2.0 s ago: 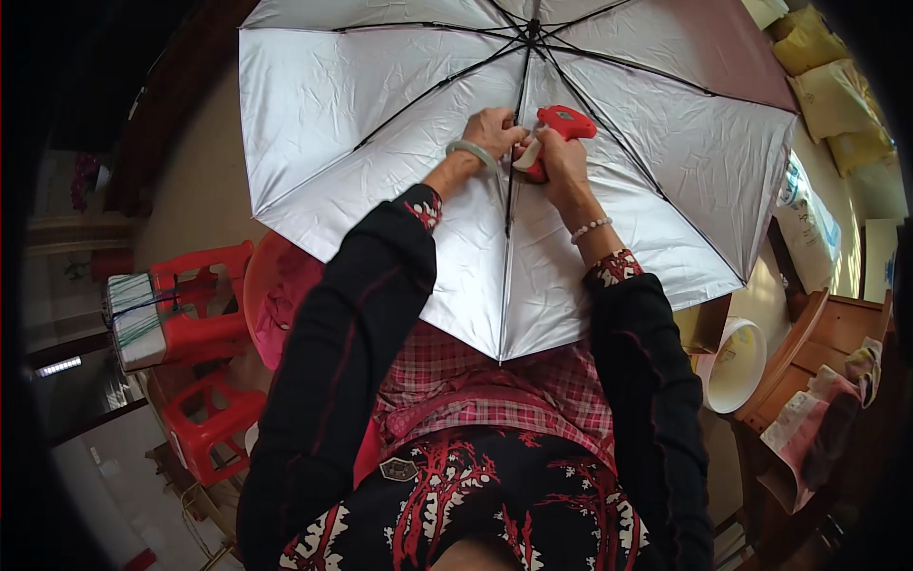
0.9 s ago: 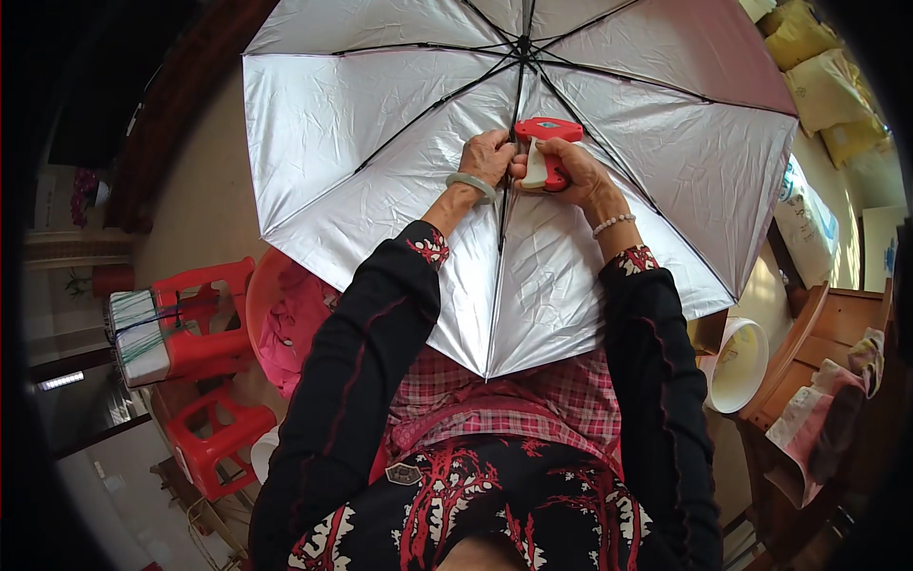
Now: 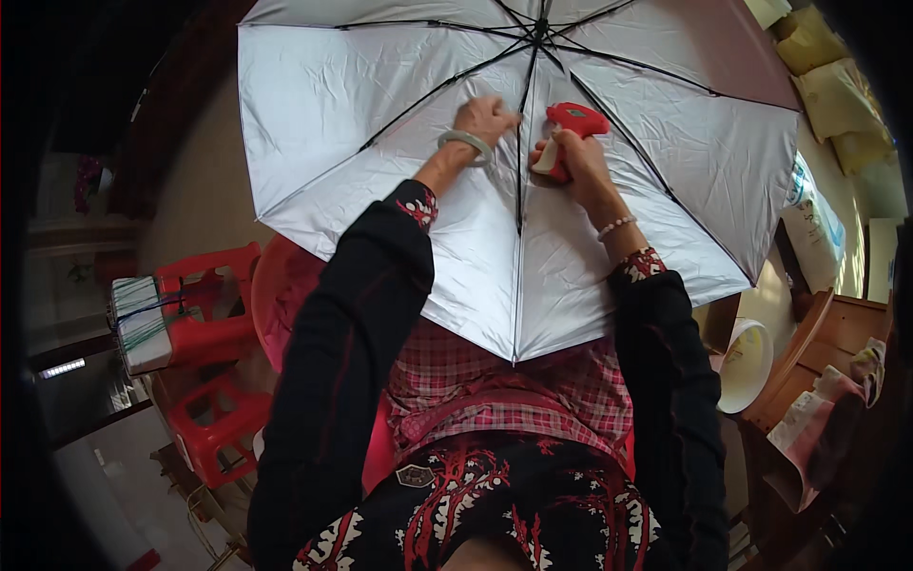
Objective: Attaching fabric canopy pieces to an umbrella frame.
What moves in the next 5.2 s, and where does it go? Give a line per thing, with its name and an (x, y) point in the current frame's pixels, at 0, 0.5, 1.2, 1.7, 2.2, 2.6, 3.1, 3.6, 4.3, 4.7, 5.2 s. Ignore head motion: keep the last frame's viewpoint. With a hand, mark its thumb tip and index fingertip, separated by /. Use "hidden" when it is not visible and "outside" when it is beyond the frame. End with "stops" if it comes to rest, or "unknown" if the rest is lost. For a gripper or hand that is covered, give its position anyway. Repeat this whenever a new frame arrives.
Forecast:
red tagging gun: (571, 131) (558, 134) (560, 133) (554, 127) (590, 121) (538, 132) (543, 137) (546, 132) (550, 130) stops
left hand: (502, 107)/(492, 107) (517, 131)/(513, 124) (519, 131)/(515, 131) (520, 133)/(513, 135) (480, 98)/(467, 94) (501, 129)/(498, 119) (505, 130)/(502, 125) (509, 132)/(506, 129) (508, 128)/(508, 118) (508, 126)/(511, 118) (508, 129)/(509, 126)
right hand: (557, 134)/(551, 133) (547, 133)/(535, 132) (554, 132)/(537, 129) (542, 132)/(535, 135) (576, 123)/(569, 120) (521, 135)/(517, 134) (536, 135)/(522, 131) (532, 137)/(522, 137) (531, 133)/(528, 131) (546, 133)/(534, 129) (546, 133)/(531, 129)

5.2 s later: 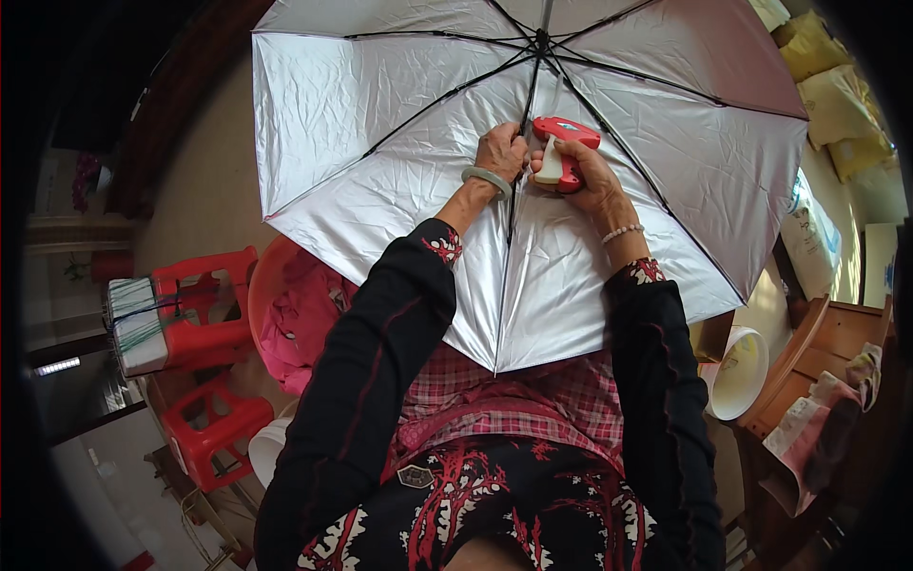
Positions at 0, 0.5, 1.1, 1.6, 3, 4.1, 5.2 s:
red tagging gun: (565, 146) (568, 145) (565, 140) (602, 133) (554, 139) (582, 139) (555, 139)
left hand: (519, 139)/(520, 137) (522, 140)/(529, 139) (528, 144)/(534, 142) (483, 100)/(470, 94) (523, 143)/(524, 138) (536, 141)/(528, 136) (519, 139)/(521, 134)
right hand: (558, 144)/(543, 140) (564, 144)/(548, 142) (552, 144)/(545, 146) (581, 137)/(574, 135) (546, 144)/(539, 149) (571, 141)/(565, 142) (545, 140)/(533, 141)

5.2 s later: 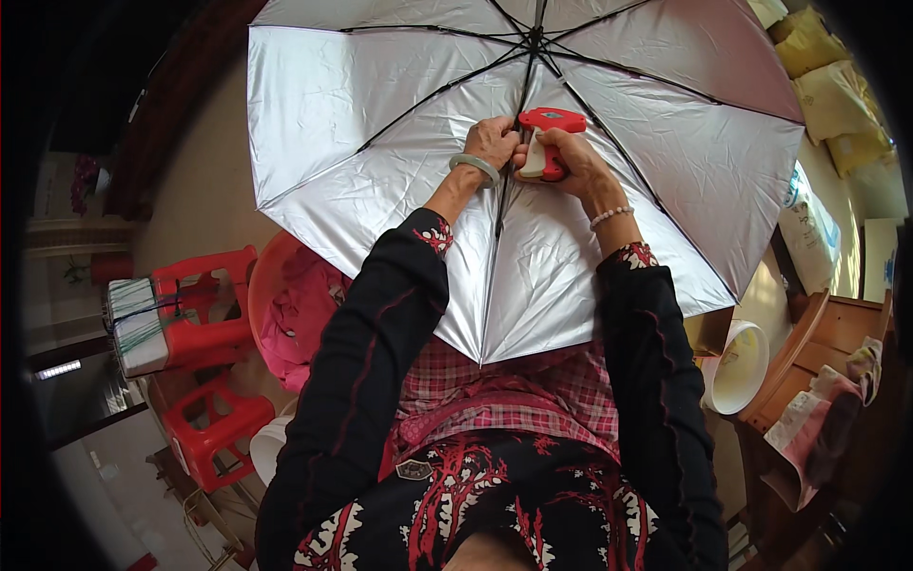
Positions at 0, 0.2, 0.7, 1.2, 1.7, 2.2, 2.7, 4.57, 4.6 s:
pink and silver folding umbrella: (525, 126) (525, 123) (516, 120) (522, 123) (525, 93) (560, 148) (520, 128) hidden hidden
red tagging gun: (549, 134) (552, 133) (604, 122) (628, 113) (799, 299) (692, 292) (687, 280) stops
left hand: (513, 135)/(515, 130) (515, 133)/(515, 129) (483, 113)/(476, 107) (521, 128)/(521, 128) (513, 126)/(511, 113) (543, 337)/(560, 300) (526, 367)/(523, 354) (430, 390)/(469, 391) (431, 388)/(470, 390)
right hand: (539, 135)/(527, 136) (538, 137)/(529, 137) (589, 125)/(578, 125) (616, 112)/(601, 114) (785, 281)/(781, 278) (683, 288)/(684, 292) (791, 255)/(787, 254) unknown

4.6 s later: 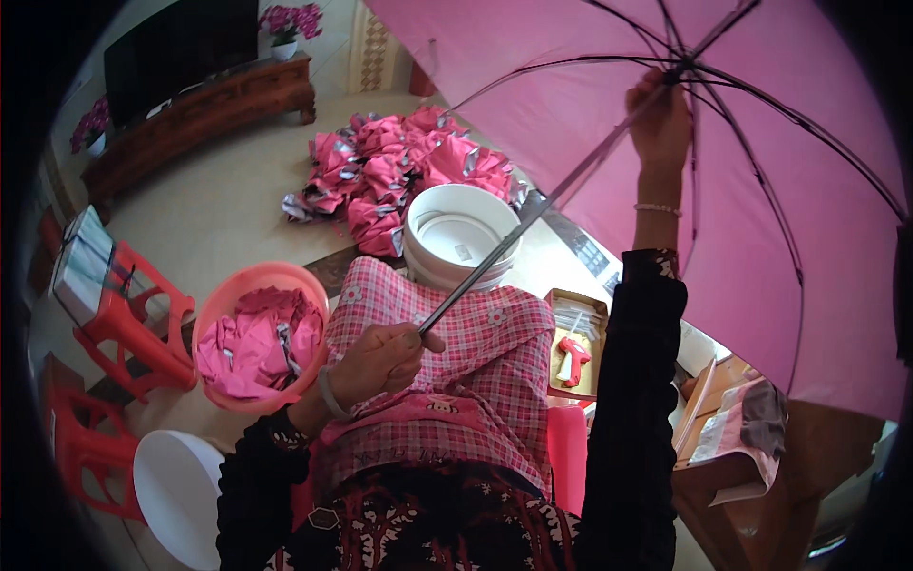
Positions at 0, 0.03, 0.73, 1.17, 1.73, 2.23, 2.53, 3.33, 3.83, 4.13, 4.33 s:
pink and silver folding umbrella: (685, 121) (682, 124) (579, 114) (458, 160) (402, 197) (404, 222) (436, 92) hidden hidden hidden hidden
pink and silver folding umbrella: (268, 334) (268, 334) (268, 334) (268, 334) (268, 334) (268, 334) (268, 334) (268, 334) (276, 329) (263, 248) (285, 201)
left hand: (414, 333)/(437, 349) (415, 332)/(437, 349) (467, 238)/(460, 231) (321, 183)/(307, 165) (394, 261)/(391, 230) (402, 282)/(398, 260) (416, 113)/(423, 125) (248, 332)/(249, 336) (275, 318)/(276, 319) (219, 194)/(229, 191) (224, 123)/(235, 117)
right hand: (683, 85)/(662, 77) (685, 86)/(665, 78) (562, 95)/(548, 104) (445, 204)/(429, 213) (414, 264)/(421, 269) (410, 278)/(408, 260) (437, 263)/(435, 251) (446, 312)/(442, 307) (446, 313)/(444, 311) (420, 297)/(417, 294) (373, 297)/(372, 293)

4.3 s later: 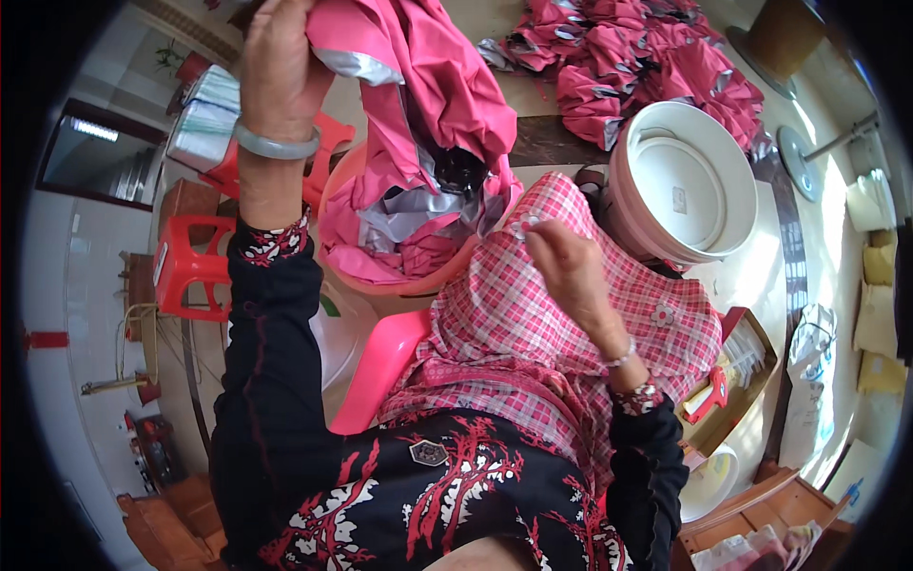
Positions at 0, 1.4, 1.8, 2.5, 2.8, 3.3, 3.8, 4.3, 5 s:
pink and silver folding umbrella: (425, 89) (480, 70) (754, 134) hidden hidden hidden hidden hidden hidden
left hand: outside (486, 109)/(493, 88) (639, 245)/(648, 251) (684, 271)/(700, 267) (713, 289)/(732, 288) (760, 318)/(776, 308) (741, 268)/(753, 231) (687, 70)/(673, 62) (611, 86)/(622, 66)
right hand: (543, 235)/(544, 225) (552, 286)/(550, 297) (704, 151)/(693, 149) (796, 152)/(785, 163) (838, 140)/(825, 136) unknown

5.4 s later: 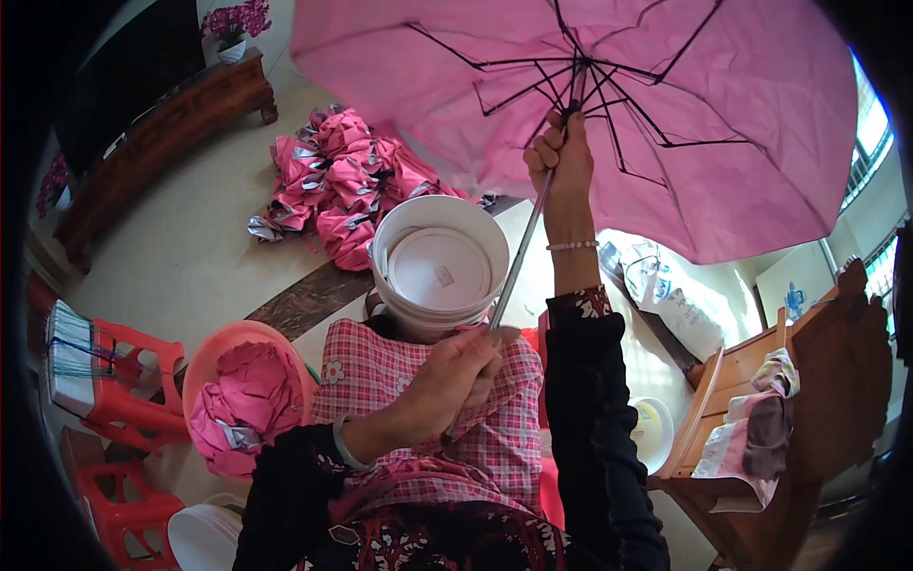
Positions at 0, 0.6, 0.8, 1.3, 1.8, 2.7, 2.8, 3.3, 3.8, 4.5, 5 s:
red tagging gun: (569, 382) (569, 382) (569, 382) (569, 382) (569, 382) (569, 382) (569, 382) (569, 382) (693, 358) (829, 348) (551, 329)
pink and silver folding umbrella: (599, 93) (634, 119) (636, 107) (602, 81) (478, 179) (496, 206) (511, 201) (565, 250) (560, 283) (534, 277) (485, 232)
left hand: (493, 341)/(515, 341) (508, 371)/(529, 372) (514, 371)/(536, 370) (552, 361)/(578, 345) (415, 358)/(407, 337) (546, 463)/(547, 444) (534, 439)/(533, 424) (514, 401)/(514, 394) (534, 426)/(536, 421) (515, 407)/(500, 396) (441, 337)/(425, 334)
right hand: (580, 114)/(549, 117) (637, 89)/(614, 90) (645, 87)/(624, 88) (623, 115)/(627, 101) (579, 89)/(574, 93) (709, 145)/(700, 147) (737, 168)/(729, 169) (723, 291)/(718, 291) (641, 354)/(656, 360) (779, 269)/(771, 263) (524, 318)/(518, 310)

